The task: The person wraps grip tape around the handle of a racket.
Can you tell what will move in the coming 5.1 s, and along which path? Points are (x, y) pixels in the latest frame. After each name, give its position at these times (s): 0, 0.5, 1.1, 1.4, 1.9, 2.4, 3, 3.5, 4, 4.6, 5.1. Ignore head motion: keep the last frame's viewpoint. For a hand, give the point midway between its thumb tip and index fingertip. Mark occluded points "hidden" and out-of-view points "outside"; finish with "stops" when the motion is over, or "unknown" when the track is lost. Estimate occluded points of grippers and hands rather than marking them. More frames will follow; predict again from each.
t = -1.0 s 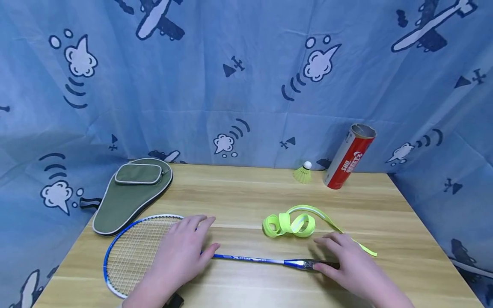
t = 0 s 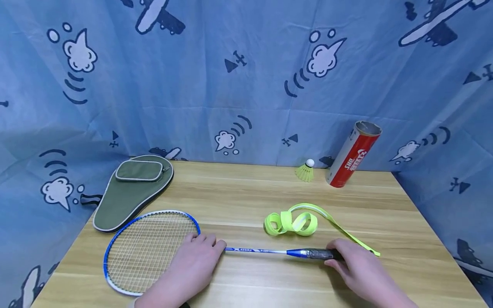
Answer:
blue and white badminton racket: (227, 249) (226, 237) (180, 204) (167, 196) (162, 195) (163, 195) (163, 194) (163, 194) (159, 193) (163, 196) (166, 198)
neon yellow-green grip tape: (295, 222) (295, 222) (295, 222) (295, 222) (292, 218) (301, 218) (308, 214) (307, 212) (299, 211) (298, 217) (296, 219)
left hand: (223, 253) (222, 239) (247, 211) (237, 201) (234, 200) (234, 199) (234, 199) (234, 199) (231, 194) (236, 195) (237, 197)
right hand: (333, 256) (340, 243) (305, 217) (289, 216) (274, 235) (284, 225) (286, 221) (294, 215) (292, 205) (308, 207) (292, 221)

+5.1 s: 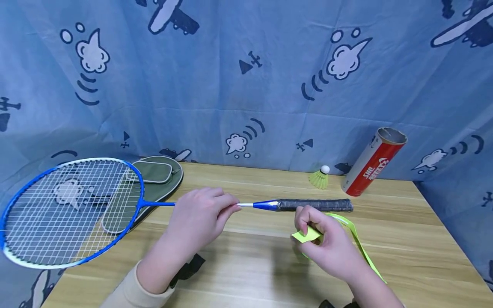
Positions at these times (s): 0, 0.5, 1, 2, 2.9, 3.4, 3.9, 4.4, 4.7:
blue and white badminton racket: (175, 204) (175, 204) (174, 204) (173, 204) (178, 193) (173, 195) (169, 190) (163, 194) (171, 195)
neon yellow-green grip tape: (311, 234) (315, 239) (307, 233) (321, 226) (333, 223) (333, 222) (328, 220) stops
left hand: (248, 206) (247, 207) (248, 206) (246, 205) (258, 189) (275, 194) (270, 191) (262, 187) (261, 194)
right hand: (307, 236) (305, 242) (293, 217) (289, 205) (295, 192) (297, 189) (293, 192) (290, 200) (288, 195)

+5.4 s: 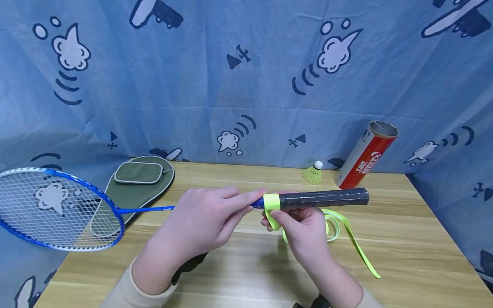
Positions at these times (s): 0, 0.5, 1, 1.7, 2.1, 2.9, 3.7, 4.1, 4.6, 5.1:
blue and white badminton racket: (162, 209) (156, 211) (154, 211) (160, 206) (156, 207) (148, 211) (152, 215) (151, 219) (160, 206) (161, 207)
neon yellow-green grip tape: (325, 222) (323, 221) (322, 221) (277, 214) (275, 220) (266, 212) (269, 207) (267, 208) (273, 210) (274, 208)
left hand: (266, 201) (267, 201) (270, 204) (272, 204) (271, 207) (262, 198) (266, 206) (255, 218) (264, 207) (259, 194)
right hand: (280, 205) (282, 203) (284, 197) (285, 199) (284, 200) (273, 212) (277, 214) (274, 214) (279, 207) (276, 214)

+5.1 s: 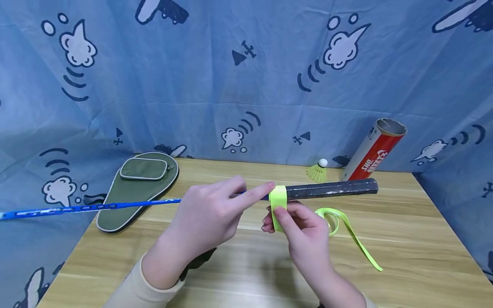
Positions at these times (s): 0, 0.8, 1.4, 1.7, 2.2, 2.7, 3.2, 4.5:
blue and white badminton racket: (166, 202) (162, 207) (157, 210) (160, 209) (160, 211) (174, 187) (170, 187) (164, 187)
neon yellow-green grip tape: (278, 204) (277, 202) (273, 202) (273, 207) (273, 210) (301, 194) (299, 187) (301, 193)
left hand: (263, 190) (265, 197) (263, 199) (265, 204) (266, 211) (228, 187) (217, 184) (216, 183)
right hand: (281, 211) (279, 212) (278, 208) (278, 205) (278, 210) (300, 198) (304, 199) (311, 202)

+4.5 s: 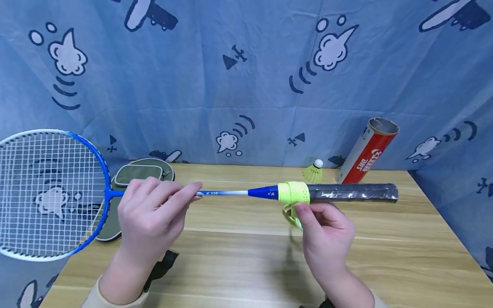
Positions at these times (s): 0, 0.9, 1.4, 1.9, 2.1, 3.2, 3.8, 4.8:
blue and white badminton racket: (154, 194) (152, 191) (149, 192) (150, 193) (148, 191) (145, 194) (144, 189) (144, 188)
left hand: (207, 188) (199, 187) (197, 186) (197, 188) (197, 186) (192, 188) (194, 186) (193, 184)

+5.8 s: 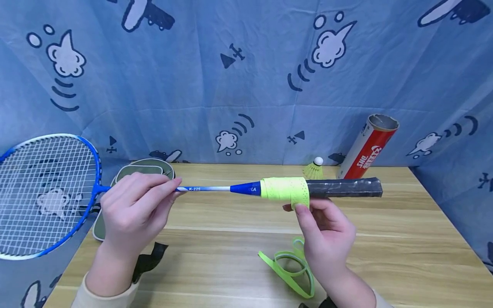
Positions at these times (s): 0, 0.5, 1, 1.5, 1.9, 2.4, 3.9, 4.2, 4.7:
blue and white badminton racket: (141, 189) (140, 190) (138, 194) (137, 187) (134, 195) (135, 191) stops

